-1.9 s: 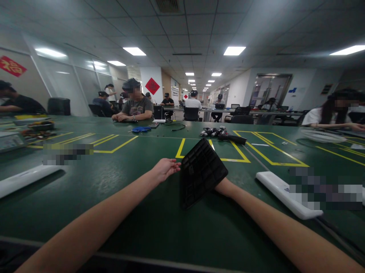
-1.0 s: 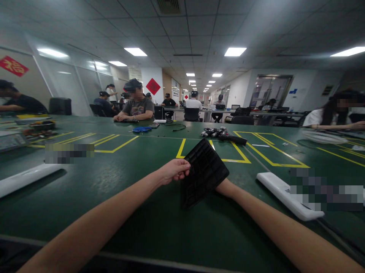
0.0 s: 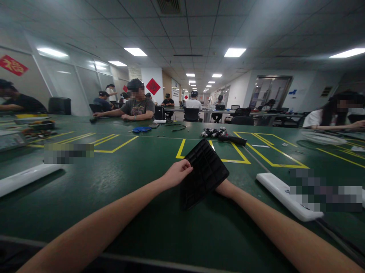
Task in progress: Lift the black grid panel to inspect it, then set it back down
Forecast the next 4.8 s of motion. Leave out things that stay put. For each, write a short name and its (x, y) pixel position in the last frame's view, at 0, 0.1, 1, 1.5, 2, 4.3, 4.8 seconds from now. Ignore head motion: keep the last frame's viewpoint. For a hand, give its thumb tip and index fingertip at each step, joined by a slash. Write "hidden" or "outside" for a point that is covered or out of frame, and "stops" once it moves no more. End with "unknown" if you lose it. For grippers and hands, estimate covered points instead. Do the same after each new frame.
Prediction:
black grid panel: (203, 173) (203, 173) (203, 173) (179, 151) hidden (121, 157) (133, 153)
small black clamp holder: hidden hidden hidden (213, 160) (236, 162) (237, 162) (229, 161)
left hand: (192, 168)/(190, 171) (192, 169)/(192, 169) (193, 178)/(191, 168) (173, 154)/(168, 153) unknown
right hand: (200, 176)/(193, 165) (201, 176)/(193, 165) (200, 175)/(191, 165) (213, 165)/(210, 157) (233, 163)/(234, 160) (234, 165)/(237, 162) (227, 163)/(228, 158)

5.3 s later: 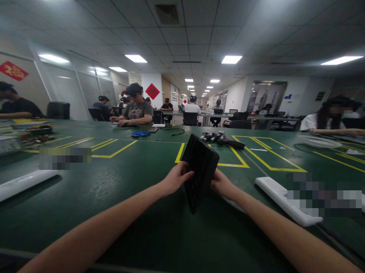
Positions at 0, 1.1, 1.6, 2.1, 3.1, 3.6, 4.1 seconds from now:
black grid panel: (199, 171) (199, 181) (201, 180) (198, 181) (200, 181) (194, 168) (121, 162)
left hand: (194, 173)/(191, 168) (187, 177)/(188, 175) (188, 178)/(187, 177) (189, 178)/(186, 177) (185, 169)/(183, 171) (184, 168)/(180, 166) (129, 161)/(120, 164)

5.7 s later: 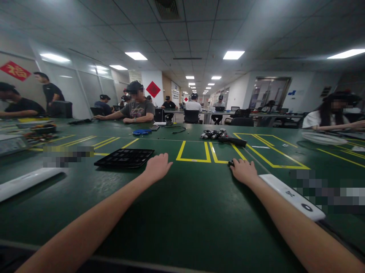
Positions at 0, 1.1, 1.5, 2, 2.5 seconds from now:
black grid panel: (125, 159) (142, 156) (201, 167) (206, 176) (205, 178)
left hand: (172, 163)/(166, 161) (144, 157)/(137, 161) (193, 169)/(191, 166) (195, 177)/(194, 172) (191, 171)/(187, 174)
right hand: (231, 166)/(233, 163) (229, 165)/(230, 162) (206, 177)/(203, 165) (201, 180)/(194, 170) unknown

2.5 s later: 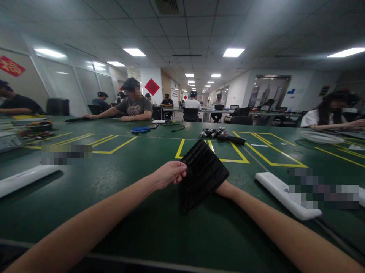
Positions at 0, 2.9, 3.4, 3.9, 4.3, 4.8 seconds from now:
black grid panel: (203, 175) (201, 175) (202, 174) (200, 170) (146, 151) (141, 154)
left hand: (189, 168)/(185, 171) (188, 173)/(188, 173) (183, 165)/(184, 168) (191, 171)/(187, 166) (150, 153)/(142, 156) (160, 154)/(165, 150)

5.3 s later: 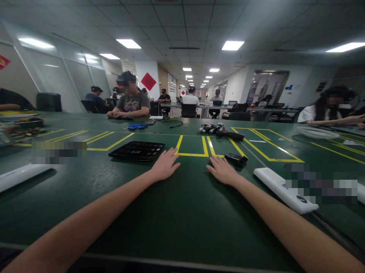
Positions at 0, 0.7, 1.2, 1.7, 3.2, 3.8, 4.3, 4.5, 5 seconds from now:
black grid panel: (137, 151) (137, 151) (137, 151) hidden (202, 173) stops
left hand: (181, 165)/(181, 157) (165, 161)/(165, 161) (139, 144)/(141, 146) unknown
right hand: (208, 165)/(211, 157) (229, 160)/(232, 157) (233, 162)/(234, 159) (232, 160)/(231, 155) (200, 178)/(191, 165) (201, 177)/(193, 166) (198, 177)/(190, 165) stops

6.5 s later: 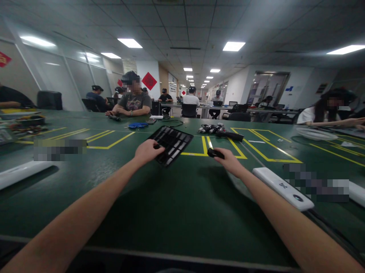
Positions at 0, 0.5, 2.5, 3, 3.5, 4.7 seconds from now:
black grid panel: (169, 146) (126, 152) (121, 150) (130, 148) (138, 147) (195, 169)
small black clamp holder: (216, 153) (229, 158) (228, 158) (229, 158) (225, 156) hidden
left hand: (165, 149)/(158, 149) (134, 148)/(127, 153) unknown
right hand: (215, 158)/(212, 150) (227, 159)/(229, 156) (227, 161)/(229, 158) (227, 160)/(230, 157) (223, 159)/(225, 154) (194, 173)/(188, 160)

